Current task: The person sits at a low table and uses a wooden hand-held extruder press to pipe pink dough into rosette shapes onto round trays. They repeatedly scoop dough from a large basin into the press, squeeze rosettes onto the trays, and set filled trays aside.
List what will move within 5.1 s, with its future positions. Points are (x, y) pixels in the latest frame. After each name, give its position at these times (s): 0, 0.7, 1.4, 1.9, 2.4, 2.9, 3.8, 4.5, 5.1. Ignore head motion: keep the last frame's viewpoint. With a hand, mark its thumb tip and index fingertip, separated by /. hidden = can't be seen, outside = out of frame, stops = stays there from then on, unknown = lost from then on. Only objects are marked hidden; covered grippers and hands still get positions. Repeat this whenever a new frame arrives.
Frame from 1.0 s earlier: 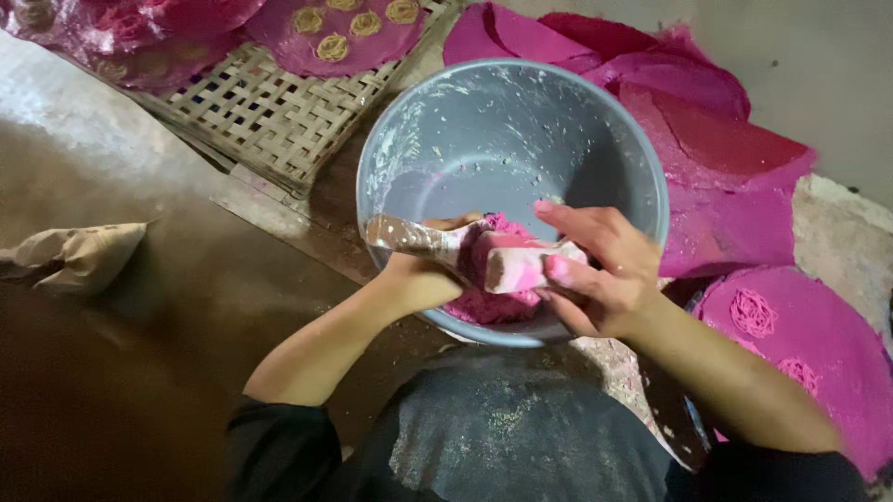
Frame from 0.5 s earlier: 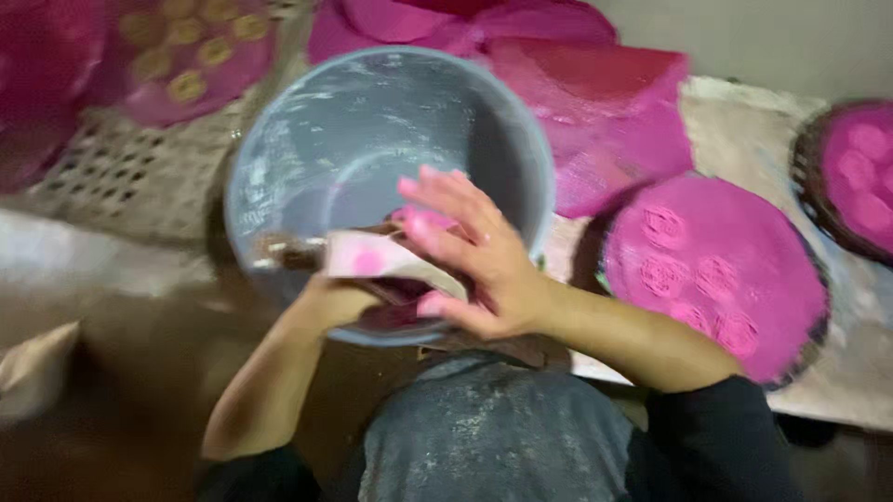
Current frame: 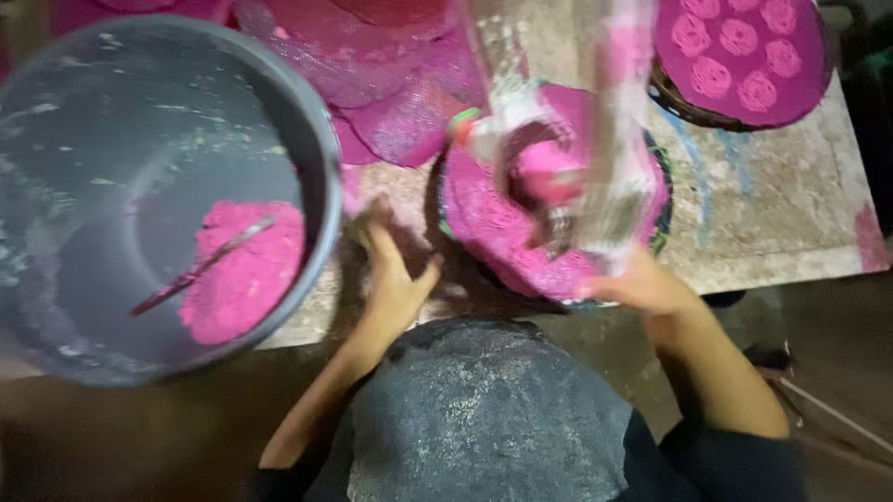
wooden hand-held extruder press: (565, 174) (687, 216) (629, 214) (624, 206) (625, 199) (629, 197) (623, 170) (643, 139) (656, 128)
left hand: (437, 256)/(375, 201) (472, 139)/(465, 110) (526, 133)/(554, 128) (530, 119)/(552, 126) (534, 111)/(557, 117) (548, 216)/(550, 185) (532, 79)/(556, 96) (558, 56)/(579, 66) (574, 139)/(578, 125)
right hand: (572, 300)/(557, 203) (744, 284)/(668, 250) (693, 239)/(652, 268) (675, 240)/(659, 277) (676, 232)/(658, 261) (687, 230)/(654, 247) (675, 190)/(660, 229) (688, 165)/(682, 200) (702, 156)/(685, 184)

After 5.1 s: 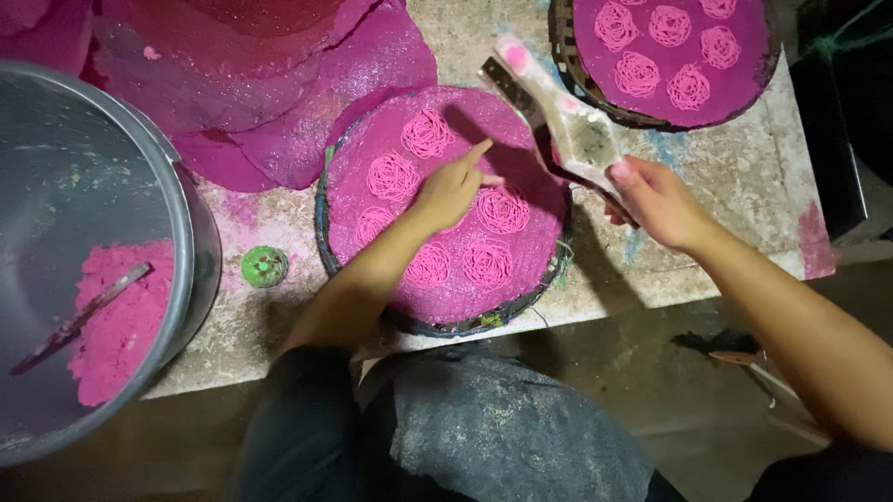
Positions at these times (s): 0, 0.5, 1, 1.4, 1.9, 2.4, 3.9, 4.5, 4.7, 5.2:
wooden hand-held extruder press: (572, 137) (513, 122) (490, 98) (495, 93) (504, 83) (546, 137) (562, 96) (653, 196) (642, 241) (624, 254)
left hand: (486, 150)/(496, 132) (375, 24)/(419, 54) (357, 14)/(399, 43) (365, 8)/(404, 36) (446, 73)/(478, 109) (437, 36)/(476, 56) (505, 66)/(538, 97) (346, 160)/(337, 123) (301, 230)/(289, 206) (323, 201)/(311, 179)
right hand: (617, 168)/(607, 195) (567, 142)/(560, 181) (541, 117)/(544, 142) (547, 110)/(556, 135) (548, 106)/(558, 139) (602, 145)/(595, 197) (598, 124)/(605, 150) (652, 243)/(653, 247) (635, 272)/(667, 275) (590, 251)/(619, 230)

